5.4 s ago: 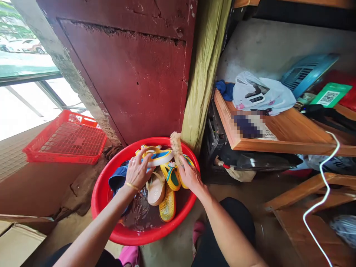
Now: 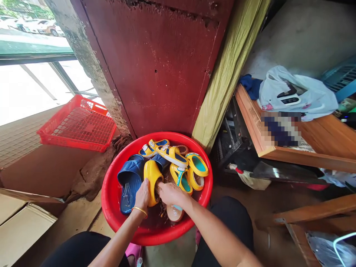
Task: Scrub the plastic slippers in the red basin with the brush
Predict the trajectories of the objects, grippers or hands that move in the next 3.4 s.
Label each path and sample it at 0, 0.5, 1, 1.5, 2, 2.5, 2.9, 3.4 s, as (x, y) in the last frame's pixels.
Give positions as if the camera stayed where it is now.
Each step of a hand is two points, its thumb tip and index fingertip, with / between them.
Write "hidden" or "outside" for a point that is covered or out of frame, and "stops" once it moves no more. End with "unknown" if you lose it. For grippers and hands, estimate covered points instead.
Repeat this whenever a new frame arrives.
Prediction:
scrub brush with light blue handle: (161, 186) (162, 195) (158, 194) (158, 197) (159, 198) (176, 188) (181, 179) (173, 180)
yellow clog slipper: hidden (157, 179) (149, 177) (153, 179) (154, 171) (185, 173) (202, 172) (165, 168)
right hand: (162, 194)/(159, 192) (168, 210)/(163, 201) (162, 206)/(158, 200) (165, 211)/(159, 203) (162, 204)/(154, 197) (190, 206)/(180, 197) (193, 196)/(183, 189) (188, 201)/(177, 187)

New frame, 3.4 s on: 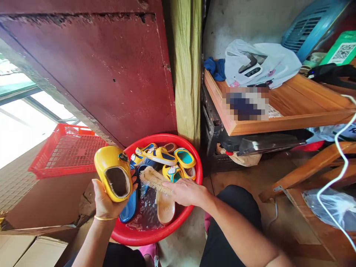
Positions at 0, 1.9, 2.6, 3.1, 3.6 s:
scrub brush with light blue handle: (155, 179) (177, 149) (180, 147) (173, 152) (186, 135)
yellow clog slipper: (113, 173) (136, 161) (95, 168) stops
beige slipper: (165, 205) (165, 205) (140, 205) (125, 181) (117, 173)
yellow slipper with teal insole: (185, 157) (185, 157) (185, 157) (182, 153) (179, 147)
left hand: (100, 176)/(125, 168) (127, 160)/(126, 161) (141, 192)/(145, 190) (119, 179)/(120, 175) (113, 172)/(112, 169)
right hand: (173, 195)/(162, 185) (190, 165)/(185, 150) (186, 164)/(187, 148) (187, 164)/(184, 148) (188, 154)/(193, 139)

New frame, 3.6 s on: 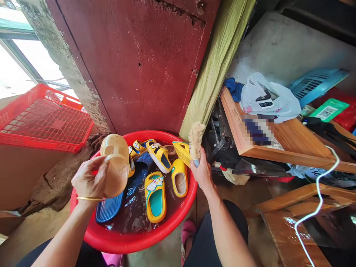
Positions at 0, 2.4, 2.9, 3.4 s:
scrub brush with light blue handle: (195, 142) (187, 149) (182, 155) (144, 194)
beige slipper: (114, 165) (131, 196) stops
yellow clog slipper with green cartoon: (180, 178) (171, 192) (165, 182) (130, 159)
left hand: (110, 162)/(107, 158) (170, 189)/(166, 183) (155, 186)/(159, 179) (130, 169)/(126, 167)
right hand: (193, 162)/(200, 148) (192, 166)/(196, 150) (186, 170)/(190, 153) (159, 213)/(148, 192)

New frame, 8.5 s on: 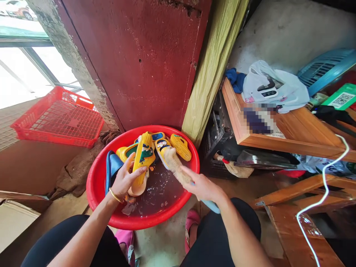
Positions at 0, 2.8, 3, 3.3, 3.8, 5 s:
scrub brush with light blue handle: (177, 167) (175, 156) (174, 159) (173, 156) (170, 166) (168, 169)
yellow clog slipper with green cartoon: (144, 157) (155, 155) (155, 157) (156, 156) (153, 154) (156, 153)
yellow slipper with blue insole: (156, 137) (151, 140) (149, 141) (148, 141) (145, 141) (145, 141)
left hand: (147, 167)/(140, 153) (151, 147)/(149, 141) (155, 149)/(153, 143) (155, 148)/(154, 142) (155, 151)/(152, 144) (131, 161)/(124, 153)
right hand: (183, 188)/(178, 168) (179, 169)/(175, 162) (179, 175)/(175, 163) (177, 170)/(175, 159) (174, 180)/(172, 170) (168, 185)/(167, 177)

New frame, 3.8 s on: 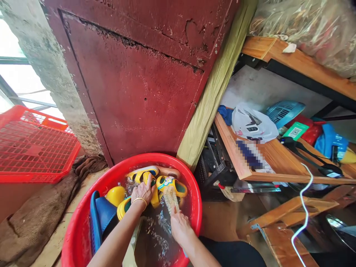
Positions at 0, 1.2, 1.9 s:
dark blue slipper: (101, 220) (102, 228) (112, 234)
left hand: (153, 185)/(149, 176) (132, 207)/(120, 197) (168, 266)/(176, 244)
right hand: (179, 221)/(174, 206) (174, 229)/(171, 219) (176, 224)/(172, 208)

